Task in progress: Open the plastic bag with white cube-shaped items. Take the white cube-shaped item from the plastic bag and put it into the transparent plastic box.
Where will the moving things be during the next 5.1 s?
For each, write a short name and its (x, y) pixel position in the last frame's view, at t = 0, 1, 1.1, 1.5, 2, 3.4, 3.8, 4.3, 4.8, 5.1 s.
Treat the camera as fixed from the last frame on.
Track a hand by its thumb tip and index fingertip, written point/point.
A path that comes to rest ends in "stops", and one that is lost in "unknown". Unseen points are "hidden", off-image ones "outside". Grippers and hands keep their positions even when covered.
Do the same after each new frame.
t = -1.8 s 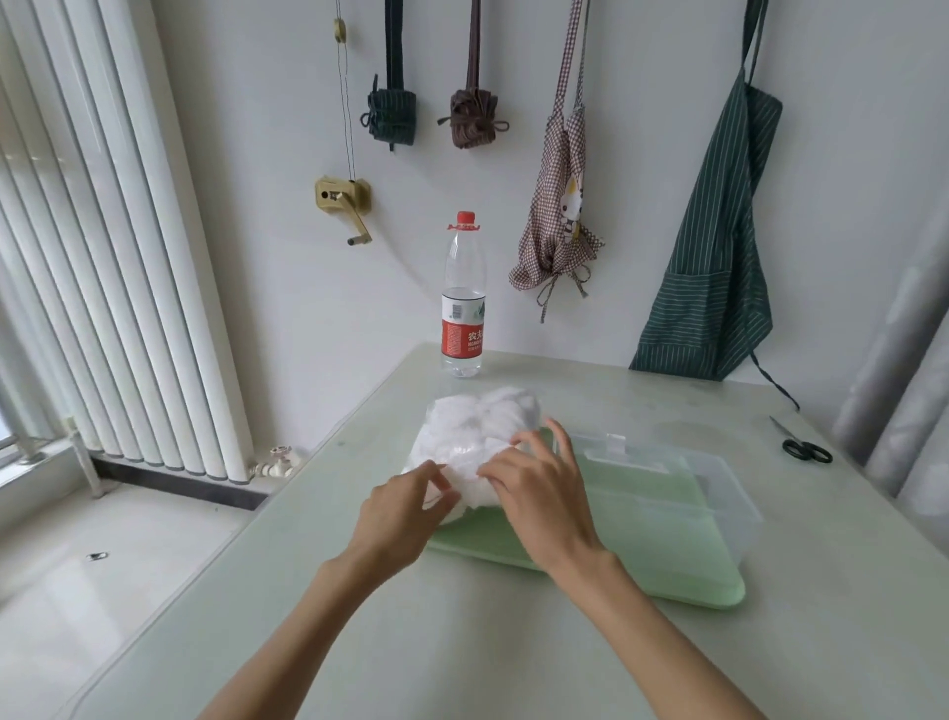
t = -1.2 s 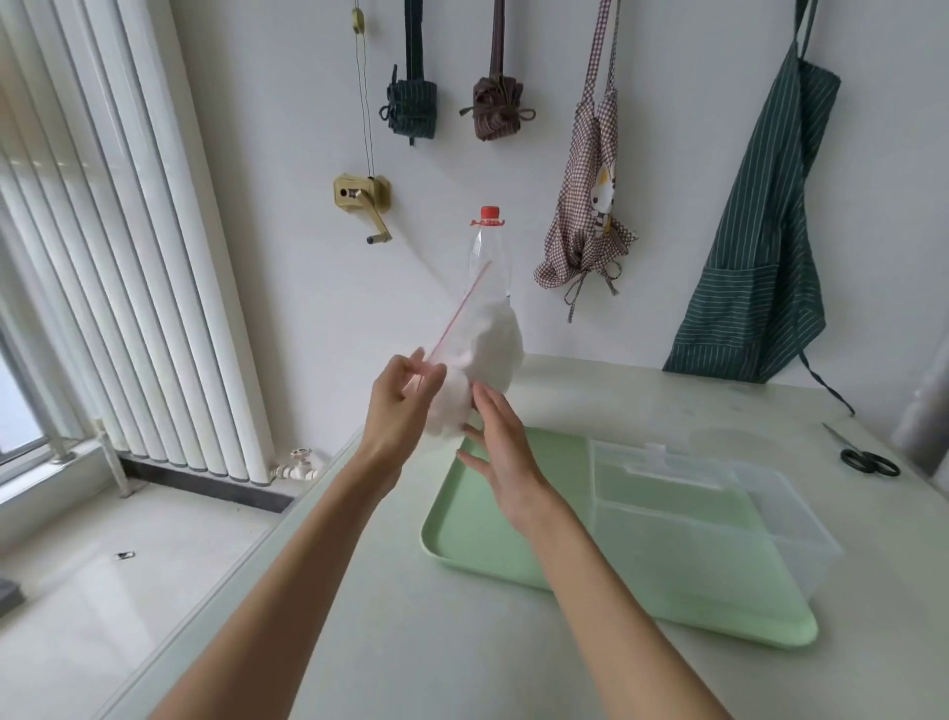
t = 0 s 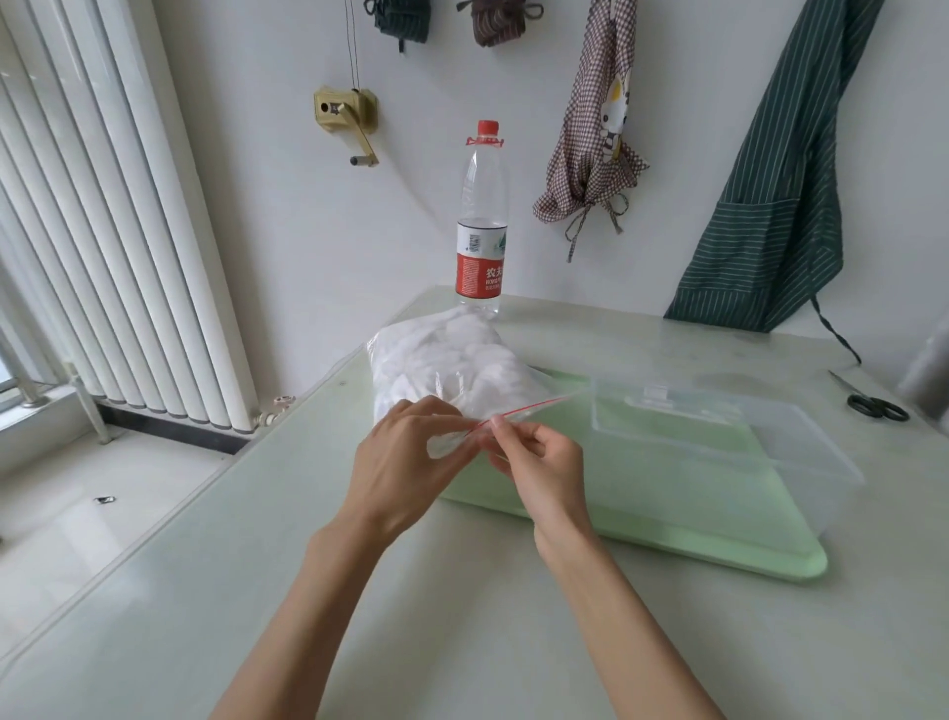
white cotton pad stack: hidden hidden hidden hidden hidden (480, 370) (530, 318) (588, 290) (619, 307) (658, 311)
white cotton pad stack: hidden hidden hidden hidden hidden hidden hidden hidden (578, 331) (550, 330)
left hand: (492, 430)/(491, 425) (444, 354)/(455, 353) (386, 304)/(393, 304) (455, 407)/(463, 374) (397, 387)/(402, 428) (427, 435)/(449, 399) (488, 304)/(511, 327) (577, 298)/(589, 308) (577, 317)/(592, 317) (536, 314)/(527, 312)
right hand: (495, 420)/(488, 434) (543, 463)/(535, 441) (542, 474)/(532, 445) (547, 439)/(540, 430) (526, 407)/(499, 397) (505, 367)/(499, 359) (555, 330)/(547, 321) (606, 297)/(585, 287) (604, 341)/(598, 323) (655, 342)/(643, 327)

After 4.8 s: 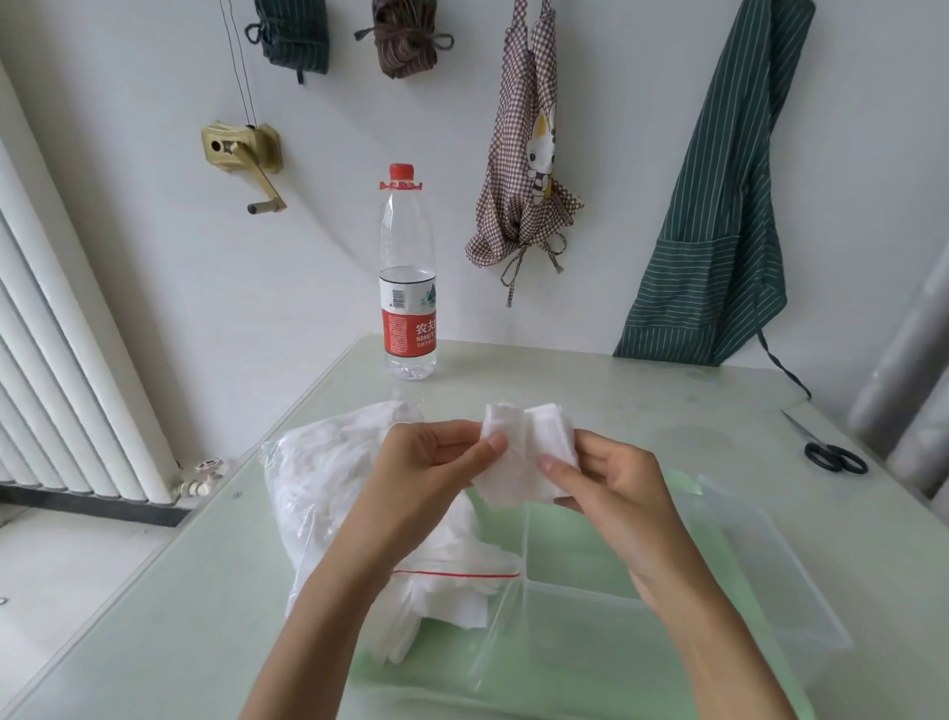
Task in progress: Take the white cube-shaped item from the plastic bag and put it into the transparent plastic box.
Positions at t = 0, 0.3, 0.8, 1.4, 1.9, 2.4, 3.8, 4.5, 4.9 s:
white cotton pad stack: (546, 450) (597, 437) (568, 541) (569, 601) (560, 599) (566, 612) stops
white cotton pad stack: (504, 453) (472, 446) (485, 452) (491, 451) (491, 454) (536, 454) (562, 433) (551, 435) (573, 443)
left hand: (501, 439)/(519, 438) (454, 426)/(442, 427) (468, 439)/(496, 434) (472, 434)/(499, 441) (473, 437)/(500, 439) (517, 447)/(505, 397) (523, 419)/(552, 421) (539, 416)/(556, 414) (552, 416)/(581, 431)
right hand: (538, 457)/(529, 439) (599, 450)/(584, 430) (585, 552)/(578, 540) (564, 588)/(570, 568) (558, 580)/(595, 620) (604, 420)/(599, 467) (590, 442)/(581, 430) (570, 461)/(571, 442) (570, 469)/(572, 414)

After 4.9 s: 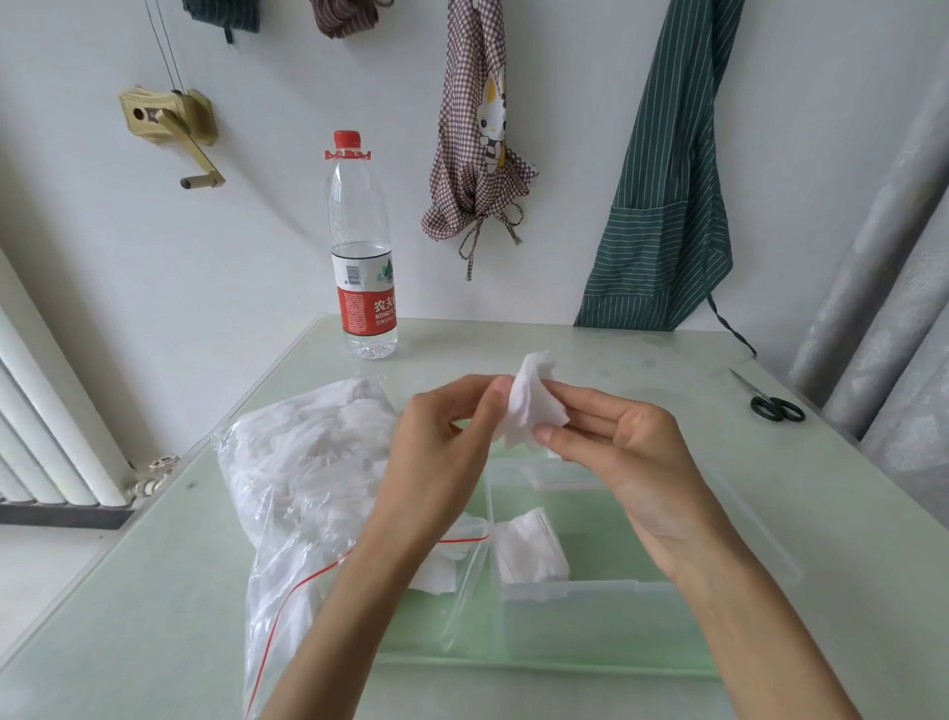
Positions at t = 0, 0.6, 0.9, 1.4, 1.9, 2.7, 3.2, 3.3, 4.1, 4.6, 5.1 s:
white cotton pad stack: (529, 401) (559, 421) (541, 427) (532, 430) (535, 531) (529, 559) (533, 534) stops
white cotton pad stack: hidden hidden hidden hidden hidden hidden hidden hidden hidden (301, 595) (409, 548)
left hand: (509, 376)/(538, 391) (502, 419)/(519, 425) (526, 390)/(548, 430) (522, 421)/(545, 428) (510, 481)/(473, 515) (510, 484)/(483, 513) (424, 538)/(403, 455) (365, 572)/(343, 493) (284, 538)/(300, 526) (270, 553)/(274, 527) (321, 488)/(347, 459)
right hand: (529, 428)/(528, 374) (607, 421)/(581, 403) (567, 410)/(553, 385) (542, 427)/(539, 431) (546, 531)/(543, 526) (535, 578)/(497, 531) (556, 499)/(542, 487) (529, 497)/(516, 494) (340, 555)/(380, 638) (313, 602)/(350, 646) (437, 568)/(432, 560)

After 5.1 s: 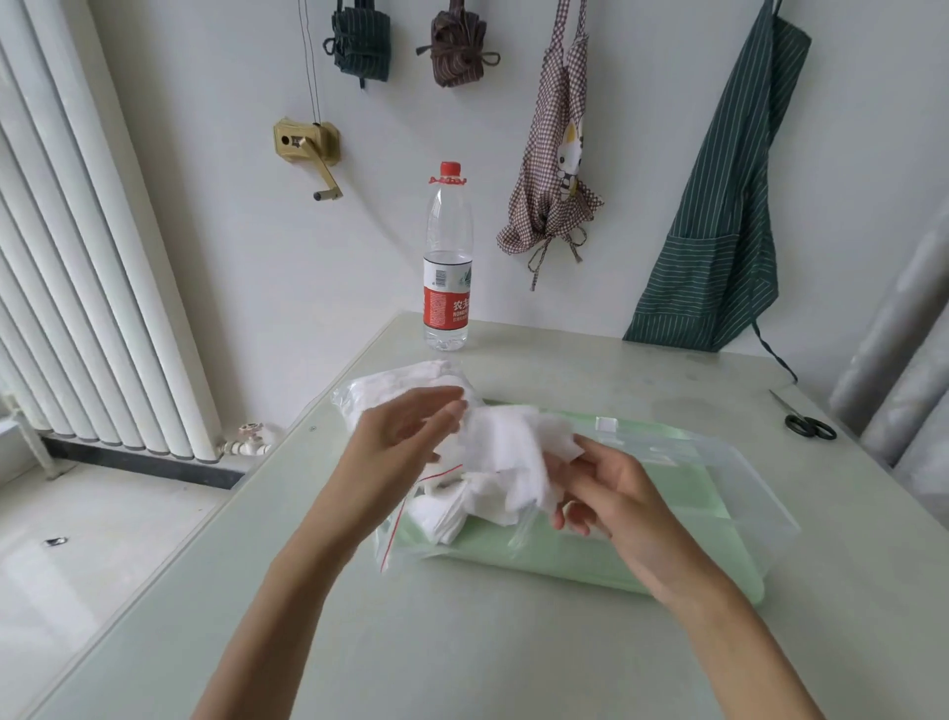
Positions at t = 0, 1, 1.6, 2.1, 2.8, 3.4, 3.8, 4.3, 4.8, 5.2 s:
white cotton pad stack: (512, 453) (607, 380) (608, 406) (617, 422) (584, 483) (586, 478) (580, 490) (587, 475) stops
white cotton pad: hidden hidden (628, 362) (612, 396) (559, 378) (556, 373) (556, 382) (600, 384) (605, 419) (609, 401)
left hand: (461, 406)/(473, 393) (601, 382)/(616, 384) (605, 403)/(606, 414) (610, 420)/(613, 404) (554, 382)/(560, 361) (551, 380)/(555, 357) (550, 382)/(550, 361) (587, 380)/(597, 379) (592, 393)/(597, 401) (581, 376)/(598, 388)
right hand: (531, 465)/(525, 465) (621, 367)/(612, 373) (649, 380)/(641, 352) (616, 409)/(602, 381) (584, 473)/(567, 463) (585, 474)/(578, 469) (574, 506)/(551, 476) (595, 394)/(584, 398) (602, 421)/(587, 418) (627, 396)/(630, 389)

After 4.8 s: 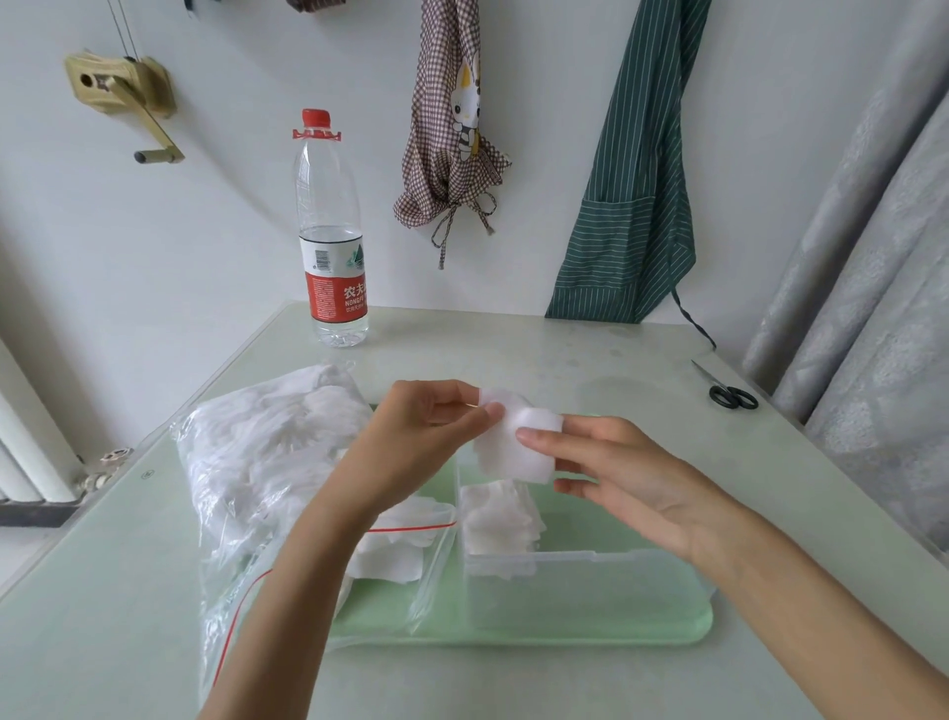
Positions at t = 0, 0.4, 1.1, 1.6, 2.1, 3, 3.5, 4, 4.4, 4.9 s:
white cotton pad: (517, 438) (522, 413) (498, 505) (496, 518) (496, 508) stops
white cotton pad stack: hidden hidden hidden hidden hidden hidden (397, 549) (535, 429) (564, 409) (543, 420)
left hand: (500, 403)/(508, 412) (485, 381)/(508, 395) (469, 462)/(458, 450) (468, 466)/(461, 458) (320, 560)/(310, 467) (276, 527)/(291, 506) (294, 429)/(356, 462) (514, 404)/(531, 414) (499, 390)/(514, 404) (504, 418)/(536, 421)
right hand: (512, 443)/(497, 435) (544, 403)/(548, 391) (504, 504)/(514, 487) (495, 532)/(473, 491) (503, 482)/(479, 472) (322, 574)/(291, 569) (373, 538)/(378, 531) (536, 473)/(512, 410) (619, 431)/(611, 378) (557, 412)/(552, 376)

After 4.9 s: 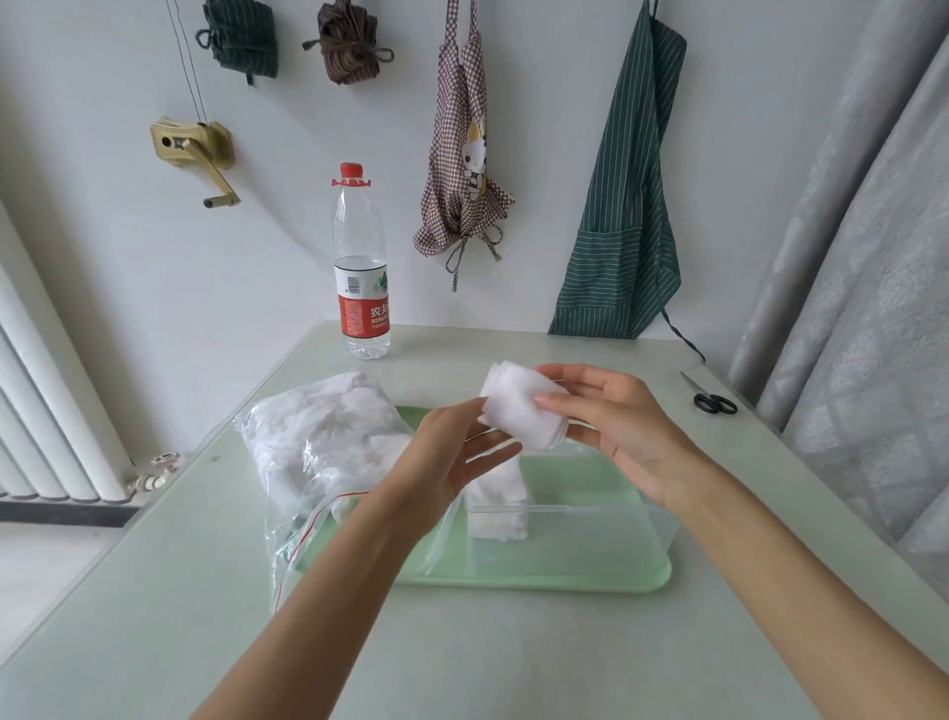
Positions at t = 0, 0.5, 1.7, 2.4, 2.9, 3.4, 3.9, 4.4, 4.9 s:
white cotton pad stack: (523, 405) (527, 383) (550, 507) (543, 498) stops
white cotton pad: hidden hidden hidden hidden hidden hidden hidden (409, 490) (490, 462)
left hand: (495, 405)/(518, 406) (516, 371)/(533, 392) (506, 479)/(524, 469) (491, 471)/(512, 466) (464, 414)/(460, 384) (323, 437)/(323, 451) (325, 425)/(326, 438) (341, 424)/(357, 420) (480, 444)/(485, 459)
right hand: (533, 398)/(530, 373) (523, 379)/(531, 378) (569, 512)/(538, 494) (544, 501)/(529, 483) (532, 439)/(529, 445) (392, 526)/(379, 515) (420, 518)/(398, 519) (413, 480)/(415, 476) (497, 467)/(494, 425)

